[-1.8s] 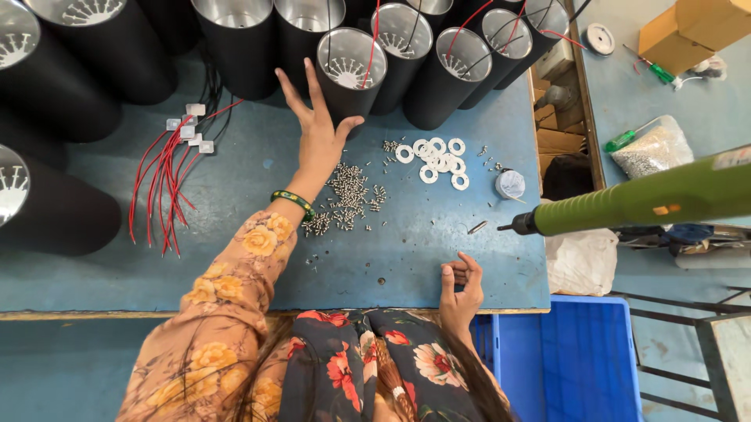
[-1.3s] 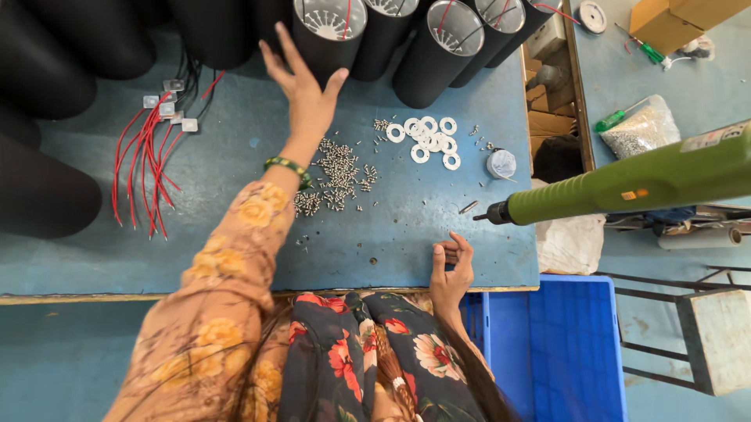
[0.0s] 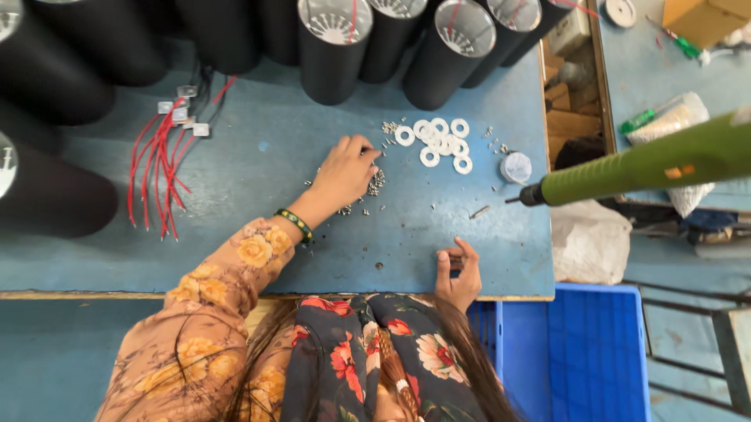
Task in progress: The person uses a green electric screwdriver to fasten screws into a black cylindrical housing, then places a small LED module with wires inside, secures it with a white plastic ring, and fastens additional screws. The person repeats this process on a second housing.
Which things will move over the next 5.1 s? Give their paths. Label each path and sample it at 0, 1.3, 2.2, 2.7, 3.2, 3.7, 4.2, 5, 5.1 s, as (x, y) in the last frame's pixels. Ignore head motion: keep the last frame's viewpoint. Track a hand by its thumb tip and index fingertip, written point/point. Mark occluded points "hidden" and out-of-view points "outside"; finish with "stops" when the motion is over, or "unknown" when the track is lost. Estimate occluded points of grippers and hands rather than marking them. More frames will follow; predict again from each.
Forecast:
black cylindrical housing: (159, 0) (159, 0) (159, 0) (161, 22) (164, 45) (167, 68) (375, 249) (428, 236) (430, 237)
left hand: (380, 168)/(383, 151) (346, 172)/(344, 168) (264, 88)/(259, 109) unknown
right hand: (443, 250)/(459, 237) (442, 245)/(456, 235) (439, 245)/(450, 235) (433, 247)/(443, 238) (430, 246)/(438, 239) (397, 241)/(412, 222) (355, 285)/(413, 223) (407, 261)/(440, 237) (409, 260)/(438, 239)

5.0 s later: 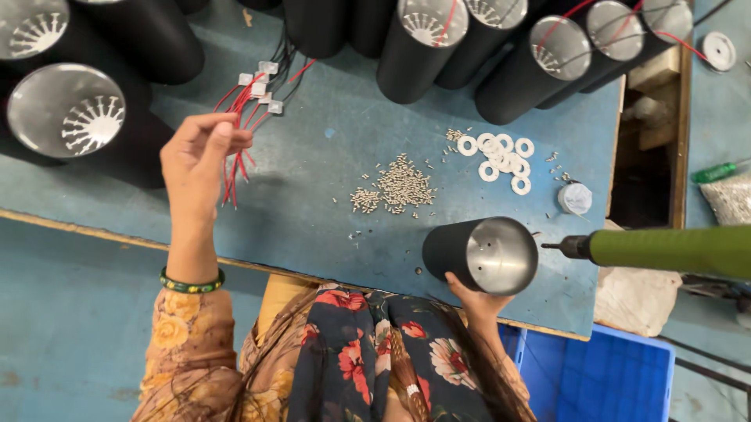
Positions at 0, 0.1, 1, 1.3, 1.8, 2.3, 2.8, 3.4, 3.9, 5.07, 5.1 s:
LED module with red and black wires: hidden hidden hidden hidden hidden hidden (258, 41) (319, 126) (401, 259) (388, 266) (389, 266)
bunch of wired LED modules: (246, 108) (246, 108) (255, 103) (239, 118) (228, 134) stops
left hand: (233, 125)/(237, 117) (248, 129)/(243, 115) (273, 103)/(256, 70) (255, 119)/(244, 91) (311, 77)/(295, 49) (305, 63)/(297, 45) (270, 4)/(275, 9) (308, 117)/(311, 106) (393, 253)/(396, 245) (379, 265)/(385, 240) (383, 265)/(388, 245)
right hand: (450, 273)/(488, 255) (452, 273)/(485, 257) (446, 267)/(487, 248) (454, 267)/(499, 250) (466, 253)/(516, 231) (468, 247)/(526, 224) (462, 258)/(510, 238) (473, 297)/(483, 289) (404, 289)/(395, 266) (406, 283)/(406, 277) (408, 283)/(407, 276)

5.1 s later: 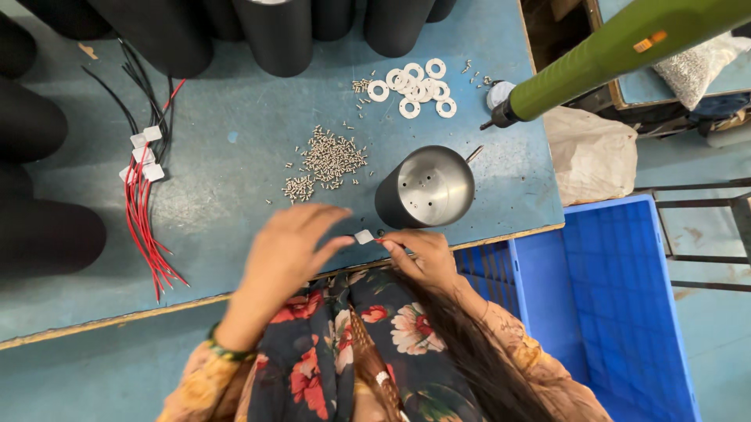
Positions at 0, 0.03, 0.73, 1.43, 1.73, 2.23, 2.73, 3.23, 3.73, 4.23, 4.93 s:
black cylindrical housing: (425, 189) (425, 189) (424, 189) (413, 162) stops
LED module with red and black wires: (364, 237) (365, 236) (386, 250) (382, 234) (378, 234) (382, 235) (382, 236) (379, 235) (380, 234) (351, 218) (308, 195)
small yellow paste applicator stick: hidden hidden hidden hidden hidden hidden hidden hidden hidden (671, 142) (341, 208)
left hand: (347, 241)/(343, 215) (352, 240)/(348, 218) (378, 249)/(382, 242) (371, 234)/(374, 226) (368, 234)/(370, 226) (372, 237)/(373, 228) (371, 237)/(372, 229) (369, 236)/(371, 228) (370, 235)/(371, 227) (339, 221)/(336, 214) (298, 201)/(284, 197)
right hand: (387, 245)/(386, 239) (389, 244)/(387, 238) (412, 232)/(450, 189) (508, 118)/(518, 110) (508, 101)/(512, 100) (508, 111)/(513, 110) (508, 108)/(514, 102) (526, 97)/(523, 98) (512, 104)/(510, 103) (677, 162)/(672, 163) (359, 208)/(365, 208)

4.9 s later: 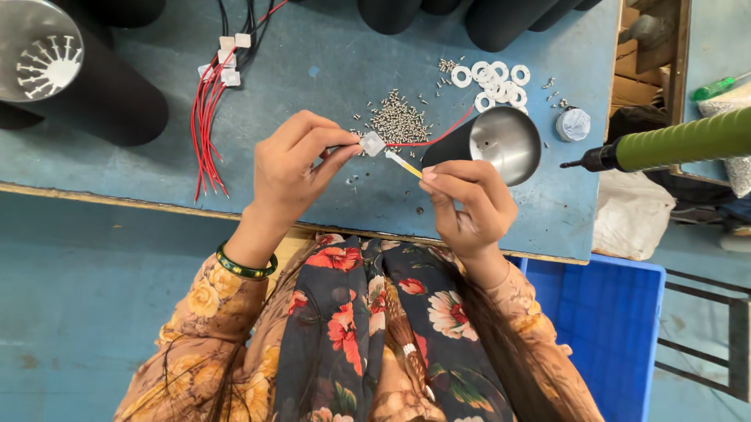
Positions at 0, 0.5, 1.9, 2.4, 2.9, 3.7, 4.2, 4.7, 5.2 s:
LED module with red and black wires: (372, 143) (382, 149) (387, 150) (388, 149) (391, 151) (395, 162) (391, 160) stops
small yellow paste applicator stick: (405, 164) (401, 164) (417, 151) (415, 154) (424, 161) (428, 158) (407, 176) (402, 179) (417, 174)
left hand: (359, 146)/(350, 136) (370, 151)/(360, 140) (372, 155)/(363, 147) (376, 154)/(366, 145) (378, 157)/(368, 150) (384, 169)/(373, 164) (384, 166)/(369, 159) stops
right hand: (422, 172)/(431, 173) (411, 171)/(418, 172) (436, 159)/(446, 157) (432, 165)/(442, 163) (455, 166)/(453, 168) (457, 170)/(454, 172) (418, 190)/(423, 197) (411, 200)/(417, 206) (432, 187)/(441, 193)

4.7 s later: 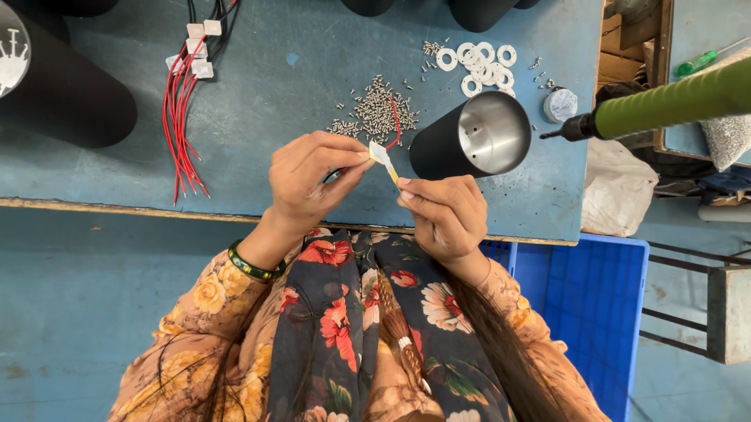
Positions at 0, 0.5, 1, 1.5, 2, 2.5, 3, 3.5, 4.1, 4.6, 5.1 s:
LED module with red and black wires: (378, 152) (377, 153) (373, 157) (307, 146) (295, 135) (275, 151) (324, 141) (299, 145) (325, 192) (333, 198) (349, 170)
small yellow paste applicator stick: (392, 171) (407, 165) (399, 170) (377, 163) (689, 197) hidden hidden hidden hidden hidden hidden
left hand: (371, 158)/(358, 155) (367, 159)/(355, 153) (364, 159)/(350, 152) (295, 153)/(281, 147) (283, 136)/(271, 131) (263, 153)/(251, 145) (305, 136)/(296, 124) (281, 144)/(269, 130) (300, 198)/(306, 192) (314, 189)/(321, 182) (333, 176)/(332, 171)
right hand: (402, 191)/(408, 197) (423, 177)/(432, 184) (419, 181)/(421, 192) (394, 182)/(400, 184) (692, 226)/(683, 223) (546, 113)/(553, 112) (397, 199)/(422, 164) (313, 185)/(329, 130) (359, 189)/(362, 187) (383, 215)/(380, 236) (398, 179)/(378, 205)

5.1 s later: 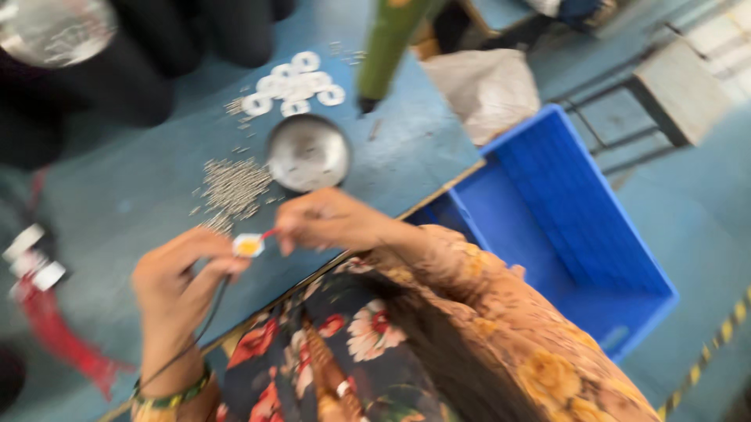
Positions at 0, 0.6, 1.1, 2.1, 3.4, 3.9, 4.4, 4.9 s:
LED module with red and black wires: (248, 245) (253, 195) (264, 181) (332, 105) (356, 153) (354, 149) (339, 146) (316, 132)
left hand: (243, 257)/(238, 254) (247, 236)/(212, 212) (222, 211)/(208, 204) (313, 165)/(302, 162) (309, 183)/(296, 176) (317, 188)/(307, 182) stops
right hand: (285, 225)/(294, 252) (294, 176)/(305, 204) (315, 177)/(302, 174) (332, 128)/(335, 123) (347, 172)/(349, 161) (332, 169)/(330, 159) (322, 165)/(324, 155) (319, 174)/(313, 167)

